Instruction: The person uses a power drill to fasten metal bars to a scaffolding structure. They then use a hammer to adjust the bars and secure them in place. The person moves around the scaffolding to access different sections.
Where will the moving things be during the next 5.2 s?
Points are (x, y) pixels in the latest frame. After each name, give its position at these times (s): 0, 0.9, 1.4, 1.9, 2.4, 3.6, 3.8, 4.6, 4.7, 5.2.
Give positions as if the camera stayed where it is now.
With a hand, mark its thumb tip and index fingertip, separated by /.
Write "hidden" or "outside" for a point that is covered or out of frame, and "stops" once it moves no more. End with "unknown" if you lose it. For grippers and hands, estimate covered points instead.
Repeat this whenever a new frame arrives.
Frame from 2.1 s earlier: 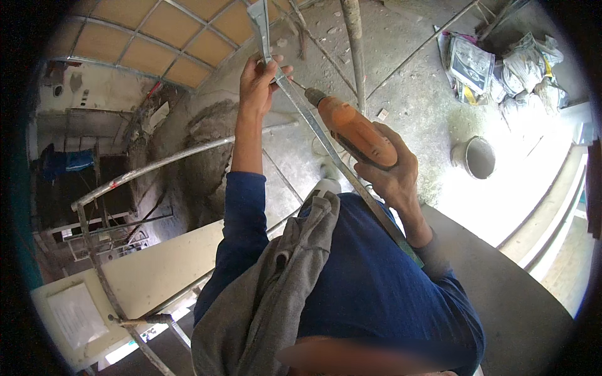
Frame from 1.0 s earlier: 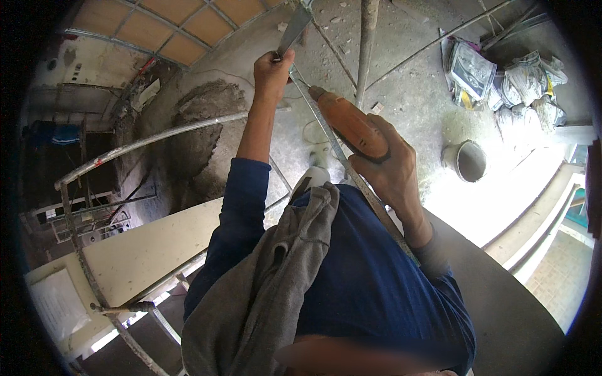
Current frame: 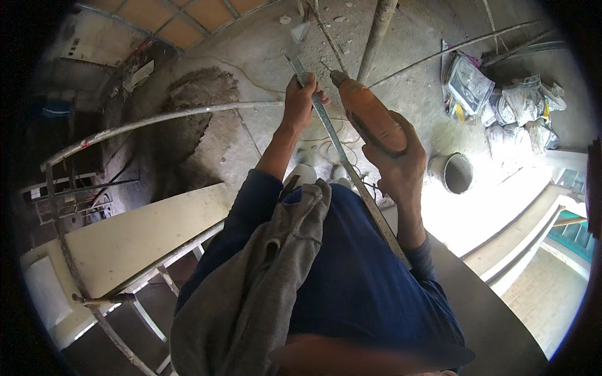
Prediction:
orange power drill: (373, 117) (439, 108) (436, 97) (423, 85) (422, 87) (420, 88) (419, 86) (415, 82) stops
bent metal angle bar: (329, 127) (375, 18) (375, 4) (359, 8) (421, 74) (410, 77) (408, 78) (402, 73) (399, 71) (396, 61)
left hand: (313, 75)/(315, 78) (379, 27)/(368, 32) (368, 13)/(358, 12) (358, 12)/(350, 11) (361, 8)/(358, 3) stops
right hand: (370, 149)/(391, 116) (432, 137)/(452, 115) (427, 122)/(447, 101) (413, 108)/(429, 91) (409, 108)/(429, 90) (411, 101)/(423, 90) (406, 102)/(414, 91) (405, 102)/(420, 86) stops

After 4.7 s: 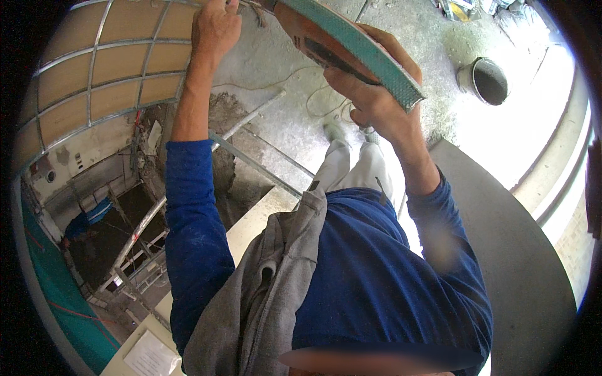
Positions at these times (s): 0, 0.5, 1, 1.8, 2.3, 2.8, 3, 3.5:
orange power drill: (329, 45) (327, 46) (309, 38) (353, 67) (361, 63) (342, 81) (337, 90) (320, 106)
bent metal angle bar: (334, 23) (322, 16) outside (242, 10) (246, 33) (255, 46) (254, 45) (248, 54)
left hand: outside outside (238, 6)/(232, 4) (257, 8)/(252, 13) (258, 45)/(251, 41) (260, 66)/(256, 59) (256, 67)/(256, 64) (250, 74)/(253, 67)
right hand: (335, 79)/(350, 35) (331, 79)/(345, 38) (306, 74)/(323, 38) (350, 107)/(367, 76) (344, 108)/(368, 59) (344, 122)/(356, 87) (338, 125)/(353, 86) (323, 140)/(336, 98)

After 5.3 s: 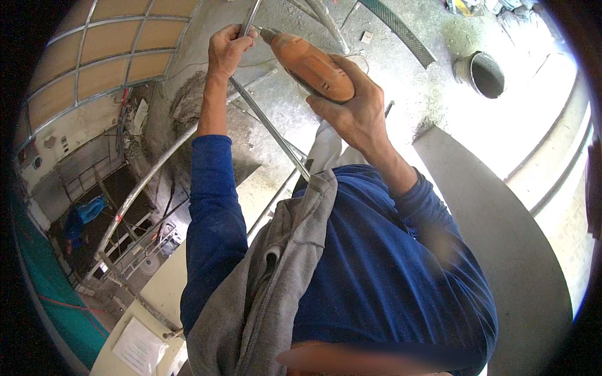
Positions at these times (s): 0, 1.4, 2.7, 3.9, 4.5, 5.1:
orange power drill: (311, 67) (301, 69) (291, 66) (306, 64) (340, 72) (335, 52)
bent metal angle bar: (250, 17) (251, 22) (254, 19) (279, 8) (269, 9) (285, 18)
left hand: (251, 37)/(255, 33) (252, 34)/(247, 41) (250, 36)/(243, 45) (262, 36)/(255, 40) (268, 32)/(258, 32) (273, 49)/(258, 37)
right hand: (316, 101)/(330, 59) (306, 99)/(319, 61) (303, 93)/(308, 56) (319, 94)/(323, 53) (342, 98)/(355, 72) (339, 71)/(347, 46)

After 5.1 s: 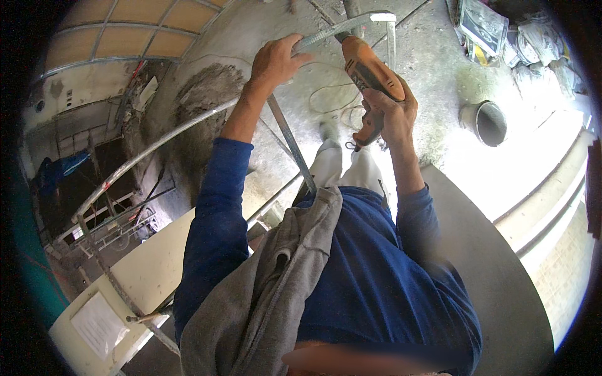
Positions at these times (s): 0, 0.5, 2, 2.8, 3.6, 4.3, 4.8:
orange power drill: (371, 73) (364, 76) (344, 111) (365, 80) (356, 67) (315, 80) (286, 82)
bent metal angle bar: (329, 31) (292, 25) (270, 30) (317, 11) (311, 9) outside outside
left hand: (310, 56)/(298, 41) (282, 50)/(270, 37) (273, 52)/(271, 41) (299, 46)/(291, 23) (278, 71)/(243, 57) (150, 63)/(150, 57) (148, 67)/(150, 52)
right hand: (370, 92)/(381, 71) (363, 99)/(374, 76) (352, 144)/(360, 106) (372, 115)/(380, 75) (365, 104)/(375, 62) (331, 131)/(340, 66) (308, 157)/(323, 55)

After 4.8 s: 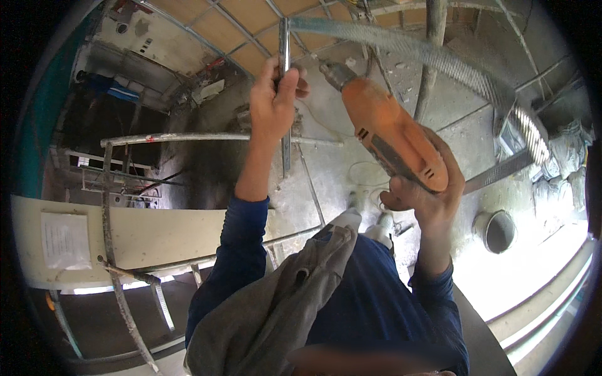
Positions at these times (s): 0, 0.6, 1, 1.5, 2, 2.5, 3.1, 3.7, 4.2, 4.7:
orange power drill: (393, 134) (403, 122) (407, 120) (395, 125) (376, 137) (364, 143) stops
bent metal angle bar: (419, 49) (488, 61) (473, 73) (432, 72) (431, 69) (424, 70) (419, 73) (419, 79) stops
left hand: (293, 69)/(293, 58) (307, 66)/(310, 63) (310, 67)/(311, 63) (316, 80)/(310, 80) (300, 93)/(298, 103) (290, 95)/(291, 107) (288, 97)/(288, 109) stops
right hand: (391, 182)/(416, 128) (403, 168)/(422, 120) (407, 167)/(425, 114) (400, 169)/(413, 118) (378, 177)/(392, 129) (364, 185)/(381, 136) (362, 191)/(380, 136) (363, 191)/(380, 135) (368, 192)/(382, 137) (367, 188)/(381, 132)

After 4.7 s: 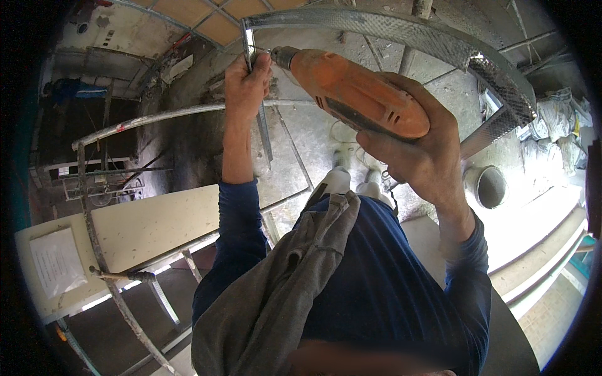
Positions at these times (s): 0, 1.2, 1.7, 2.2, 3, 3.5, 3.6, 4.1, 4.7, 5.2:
orange power drill: (357, 92) (341, 72) (342, 70) (347, 65) (390, 111) (371, 143) (372, 147) (374, 153) (424, 135) (465, 114)
bent metal angle bar: (414, 30) (393, 31) (393, 29) (397, 49) (456, 38) (454, 37) (447, 40) (441, 33) hidden (578, 139)
left hand: (266, 55)/(268, 67) (260, 55)/(261, 66) (264, 56)/(265, 65) (281, 59)/(279, 66) (285, 39)/(285, 51) (284, 43)/(285, 53) (284, 46)/(285, 56) (288, 51)/(290, 61) outside outside
right hand: (370, 141)/(379, 78) (351, 113)/(358, 62) (354, 106)/(358, 55) (364, 102)/(365, 50) (400, 147)/(405, 101) (383, 174)/(385, 132) (384, 177)/(385, 135) (384, 179)/(386, 143) (425, 164)/(437, 136) (459, 140)/(471, 121)

